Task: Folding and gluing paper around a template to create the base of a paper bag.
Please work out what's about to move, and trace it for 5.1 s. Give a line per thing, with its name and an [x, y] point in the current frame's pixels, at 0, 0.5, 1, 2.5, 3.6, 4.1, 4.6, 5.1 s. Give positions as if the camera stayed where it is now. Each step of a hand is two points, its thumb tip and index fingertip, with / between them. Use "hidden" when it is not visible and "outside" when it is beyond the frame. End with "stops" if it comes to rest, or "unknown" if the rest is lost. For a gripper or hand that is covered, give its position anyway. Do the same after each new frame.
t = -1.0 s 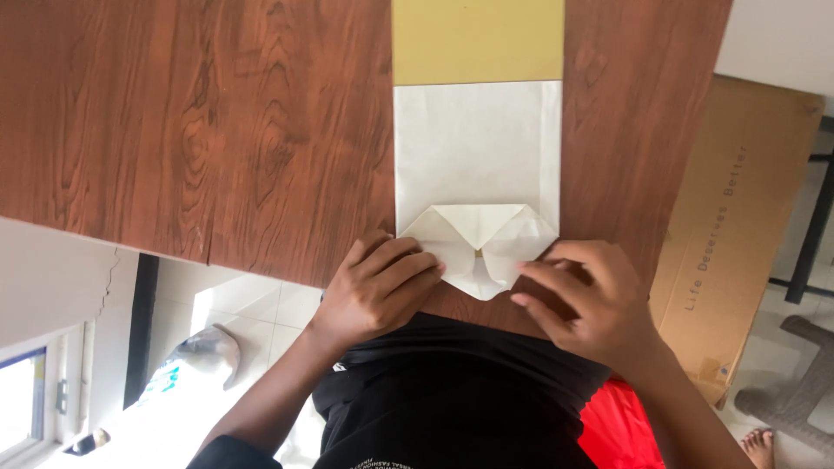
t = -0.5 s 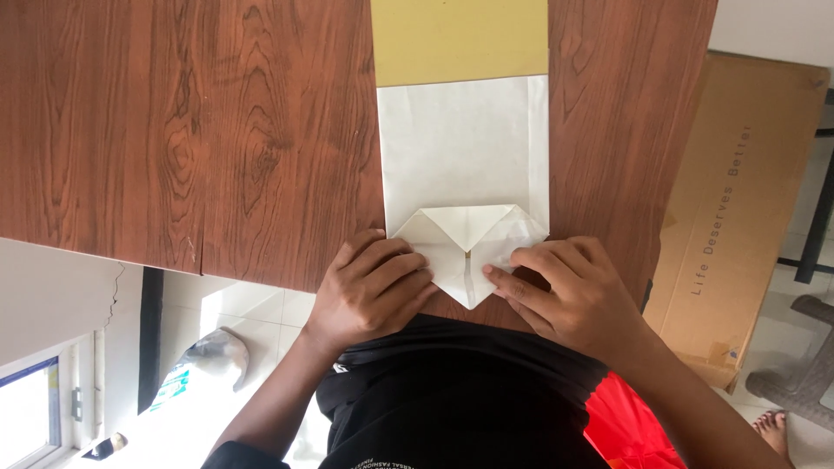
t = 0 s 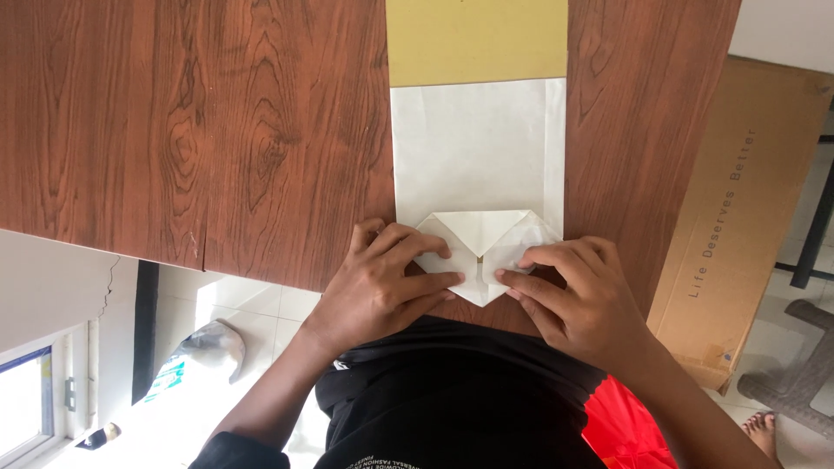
white paper bag: [478, 185] [479, 183] [477, 179] [481, 176] [483, 182] [481, 187] [486, 193] [483, 233]
yellow cardboard template: [477, 39] [477, 38] [474, 33] [482, 37] [490, 33] [487, 36] [495, 33] [482, 63]
left hand: [455, 290]/[451, 280] [456, 291]/[455, 278] [456, 277]/[440, 271] [463, 251]/[448, 256] [463, 273]/[481, 249] [459, 261]/[479, 231] [474, 308]/[476, 278] [448, 332]/[468, 317]
right hand: [512, 286]/[505, 281] [506, 288]/[506, 286] [508, 274]/[509, 276] [500, 254]/[508, 257] [513, 269]/[517, 228] [512, 269]/[511, 216] [526, 269]/[508, 277] [533, 363]/[522, 345]

